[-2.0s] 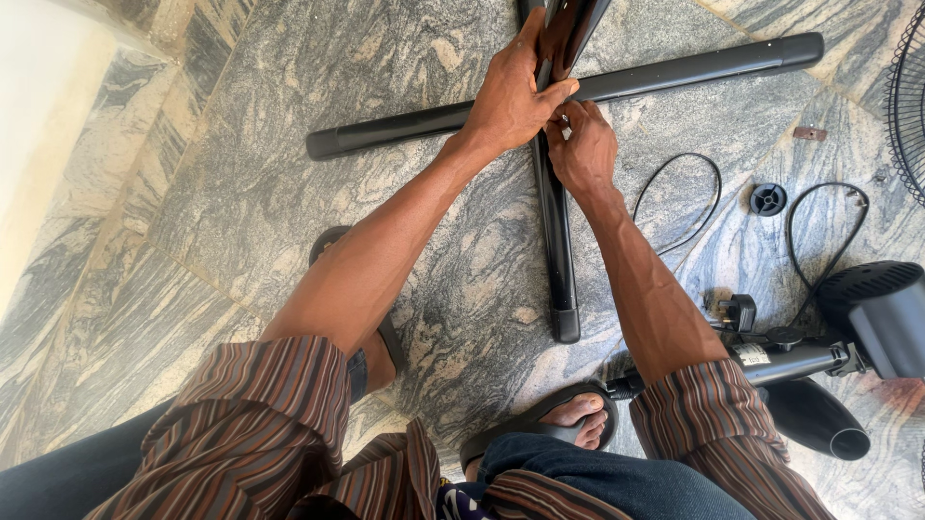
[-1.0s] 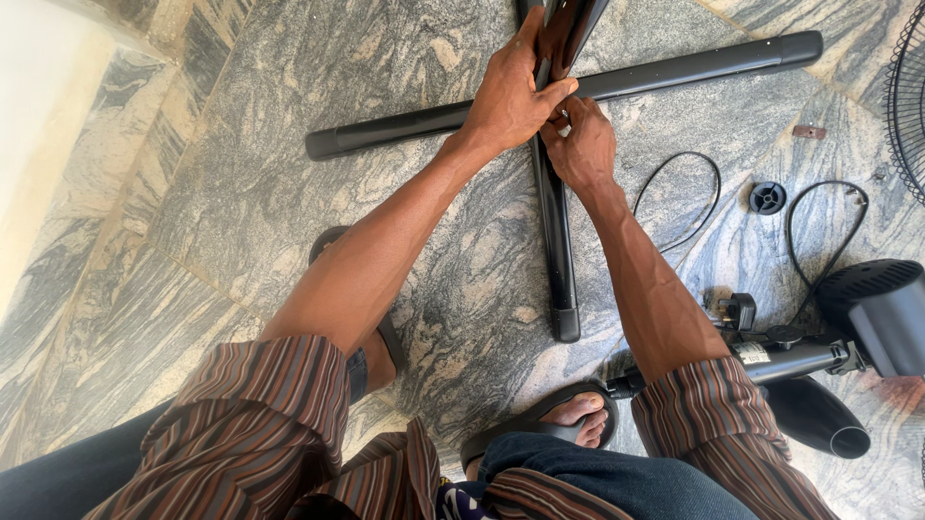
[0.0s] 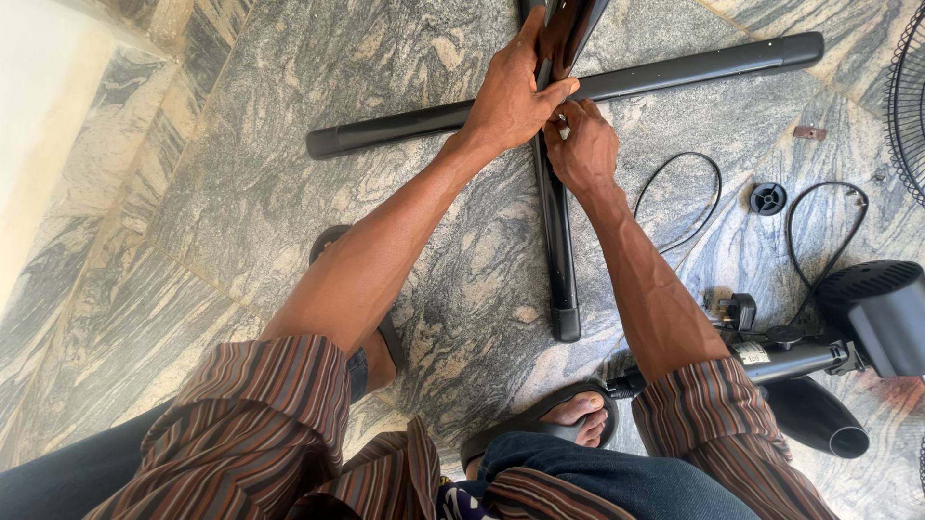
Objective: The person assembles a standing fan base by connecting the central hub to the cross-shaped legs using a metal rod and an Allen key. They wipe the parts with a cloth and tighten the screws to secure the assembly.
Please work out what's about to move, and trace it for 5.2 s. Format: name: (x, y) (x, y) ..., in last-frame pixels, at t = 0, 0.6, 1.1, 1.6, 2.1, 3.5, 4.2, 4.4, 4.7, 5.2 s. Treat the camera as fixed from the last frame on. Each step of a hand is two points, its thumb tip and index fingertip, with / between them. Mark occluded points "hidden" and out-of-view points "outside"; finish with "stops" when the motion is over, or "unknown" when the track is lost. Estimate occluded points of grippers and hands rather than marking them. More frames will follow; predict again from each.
left hand: (577, 83)/(560, 31) (576, 79)/(553, 9) (573, 79)/outside stops

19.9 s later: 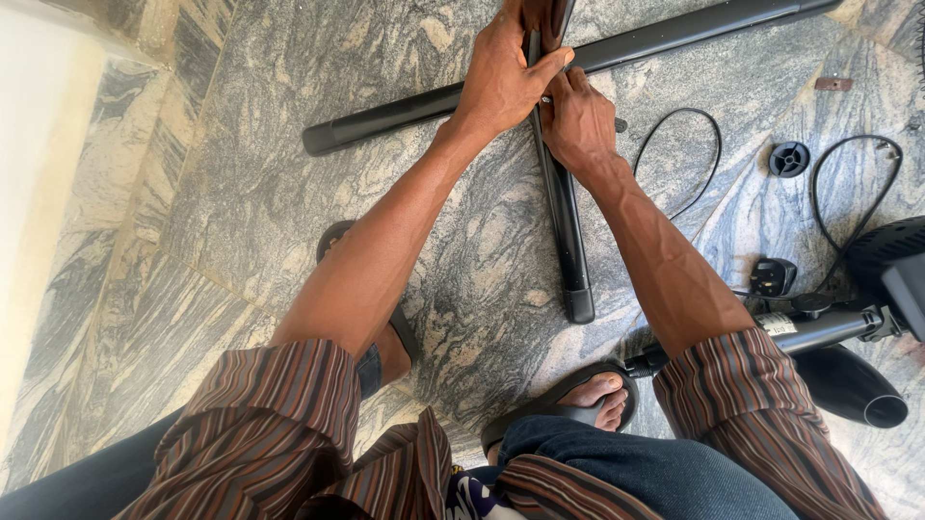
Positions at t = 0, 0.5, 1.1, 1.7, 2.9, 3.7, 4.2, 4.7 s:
small metal tool with black handle: (581, 113) (579, 118) (581, 111) (580, 113) (580, 114) (578, 114) (581, 114) (638, 129)
black fan stand with pole and cross-shaped legs: (539, 64) (538, 65) (538, 63) (536, 61) (538, 63) (536, 63) (539, 63) (575, 67)
left hand: (571, 55)/(553, 17) (568, 56)/(552, 20) (570, 55)/(551, 20) (569, 54)/(550, 33) (569, 53)/(548, 28) (569, 50)/(548, 24) (571, 51)/(549, 35) (588, 49)/(572, 11)
right hand: (549, 104)/(554, 84) (541, 102)/(557, 94) (552, 98)/(554, 86) (554, 100)/(553, 88) (541, 97)/(557, 90) (540, 99)/(557, 85) (548, 93)/(561, 91) (607, 95)/(621, 95)

